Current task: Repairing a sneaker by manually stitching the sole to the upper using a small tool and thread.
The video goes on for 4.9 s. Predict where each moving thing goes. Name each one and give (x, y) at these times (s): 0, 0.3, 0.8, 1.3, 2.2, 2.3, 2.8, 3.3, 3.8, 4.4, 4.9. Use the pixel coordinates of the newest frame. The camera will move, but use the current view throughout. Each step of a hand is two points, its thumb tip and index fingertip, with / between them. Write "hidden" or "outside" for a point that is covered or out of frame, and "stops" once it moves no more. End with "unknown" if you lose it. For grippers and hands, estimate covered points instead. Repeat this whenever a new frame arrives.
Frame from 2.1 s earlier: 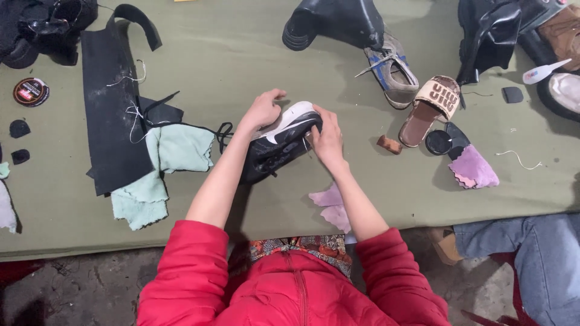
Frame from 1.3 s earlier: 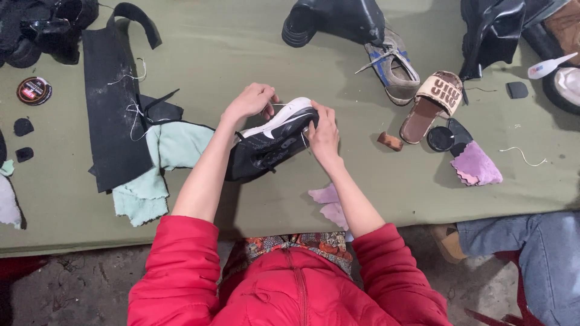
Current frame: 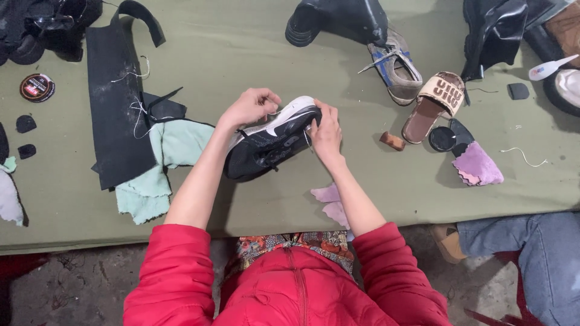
white stitching thread: (277, 111) (284, 110) (289, 110) (280, 104) (308, 141) stops
left hand: (273, 108)/(278, 104) (280, 114)/(283, 108) (285, 115)/(288, 109) (273, 89)/(277, 99) (292, 139)/(283, 114) (291, 139)/(284, 114) (291, 140)/(286, 116) (291, 140)/(287, 116) (307, 137)/(287, 114) (288, 115)/(288, 114) (286, 116)/(288, 114)
right hand: (315, 122)/(315, 102) (315, 123)/(315, 102) (314, 122)/(314, 102) (314, 121)/(315, 103) (314, 120)/(313, 102) (313, 122)/(315, 102) (304, 149)/(312, 149) (309, 150)/(314, 151) stops

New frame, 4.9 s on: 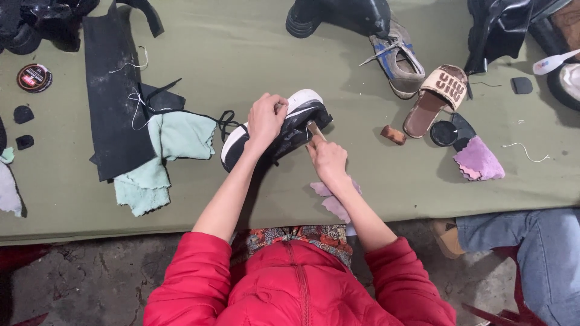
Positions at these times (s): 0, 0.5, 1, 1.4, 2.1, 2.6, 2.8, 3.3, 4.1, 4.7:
white stitching thread: (307, 133) (307, 133) (307, 133) (307, 133) hidden hidden hidden hidden (285, 98) hidden
left hand: (285, 108)/(286, 106) (286, 107)/(287, 103) (284, 104)/(287, 101) (284, 106)/(288, 102) (282, 107)/(286, 104) (283, 107)/(287, 104) (282, 106)/(287, 105) (282, 105)/(288, 105) (276, 95)/(285, 91) (304, 120)/(289, 102)
right hand: (309, 147)/(313, 148) (310, 147)/(314, 150) (310, 148)/(313, 150) (313, 149)/(317, 151) (314, 142)/(323, 137) (309, 139)/(315, 142) (309, 138)/(312, 145) stops

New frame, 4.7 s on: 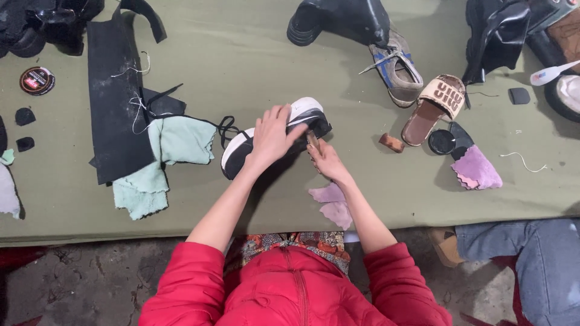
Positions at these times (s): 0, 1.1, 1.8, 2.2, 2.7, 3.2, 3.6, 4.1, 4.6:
left hand: (305, 127)/(289, 109) (290, 134)/(289, 108) stops
right hand: (308, 143)/(309, 148) (310, 145)/(309, 150) (309, 146)/(315, 147) (310, 146)/(316, 144) (312, 147)/(316, 145) (313, 148)/(318, 147) stops

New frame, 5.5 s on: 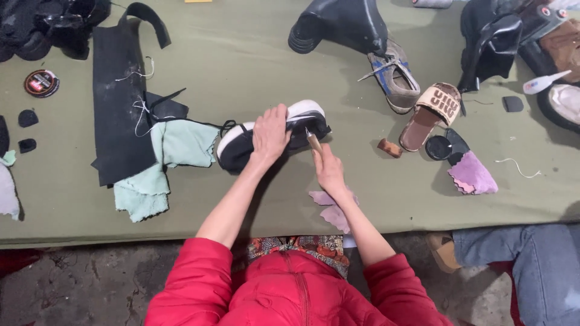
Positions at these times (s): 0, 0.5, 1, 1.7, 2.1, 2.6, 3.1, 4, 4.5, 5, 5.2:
black and white sneaker: (274, 137) (267, 120) (267, 122) (267, 122) (264, 120) (268, 123) (268, 125) (271, 122) (273, 126) (269, 119) (271, 120)
wooden-handled stitching awl: (314, 141) (304, 125) (307, 129) (306, 129) (306, 126) (306, 126) (303, 123) (309, 125) (310, 127) (327, 146) (333, 136)
left hand: (290, 132)/(284, 119) (282, 114)/(277, 101) (282, 115)/(277, 101) (282, 115)/(277, 101) (282, 108)/(275, 98) (283, 106)/(278, 103) (287, 106)/(279, 98) (287, 102)/(279, 99) (291, 106)/(284, 102) (279, 98)/(271, 94) (280, 101)/(271, 97)
right hand: (315, 152)/(318, 154) (304, 135)/(308, 135) (306, 141)/(312, 143) (306, 140)/(312, 142) (306, 137)/(313, 141) (304, 136)/(314, 142) (301, 130)/(311, 133) (315, 123)/(302, 131) (306, 131)/(312, 134) (328, 154)/(328, 155) (333, 146)/(336, 142)

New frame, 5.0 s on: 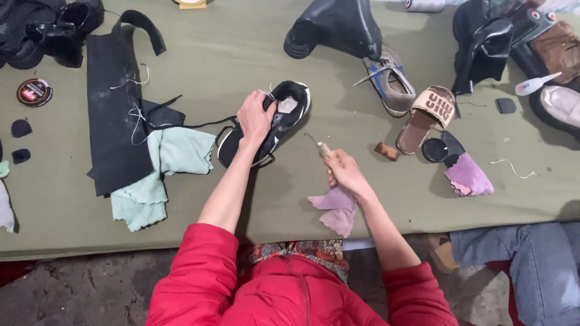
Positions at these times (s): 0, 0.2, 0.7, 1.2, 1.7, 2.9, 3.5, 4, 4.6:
black and white sneaker: (266, 124) (268, 125) (272, 142) (277, 145) (278, 142) (276, 141) (274, 137) (272, 129) (269, 127)
wooden-handled stitching awl: (324, 150) (331, 140) (337, 144) (344, 147) stops
white stitching thread: (267, 93) (270, 96) (301, 158) (301, 158) (307, 119) (306, 114) (302, 108) (288, 95) (284, 95)
left hand: (276, 103)/(268, 100) (277, 107)/(268, 103) (298, 140)/(294, 129) (294, 136)/(299, 124) (302, 119)/(300, 116) (302, 120)/(301, 120) (299, 113)/(297, 112) (288, 100)/(288, 98) (286, 98)/(287, 90)
right hand: (326, 158)/(326, 160) (331, 151)/(334, 146) (316, 143)/(320, 104) (322, 146)/(328, 115) (323, 148)/(328, 116) (322, 145)/(325, 114) (320, 136)/(322, 112) (313, 111)/(312, 99) (307, 108)/(304, 102)

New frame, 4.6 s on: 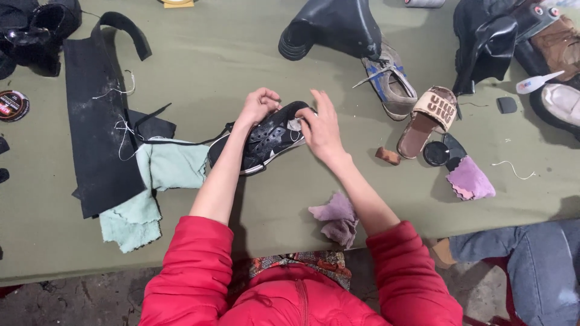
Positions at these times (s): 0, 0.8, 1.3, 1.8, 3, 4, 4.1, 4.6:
black and white sneaker: (263, 139) (264, 143) (267, 146) (265, 148) (268, 150) (272, 153) stops
white stitching thread: (277, 106) (280, 112) (279, 116) (292, 147) stops
left hand: (280, 105)/(280, 96) (280, 107)/(281, 107) (272, 102)/(278, 91) (293, 151)/(286, 130) (294, 152)/(288, 136) (294, 150)/(293, 143) stops
right hand: (303, 121)/(299, 115) (301, 121)/(304, 123) (301, 129)/(303, 129) (304, 131)/(304, 125) (305, 133)/(307, 134) (318, 153)/(315, 144) (318, 153)/(315, 144) (308, 144)/(313, 141)

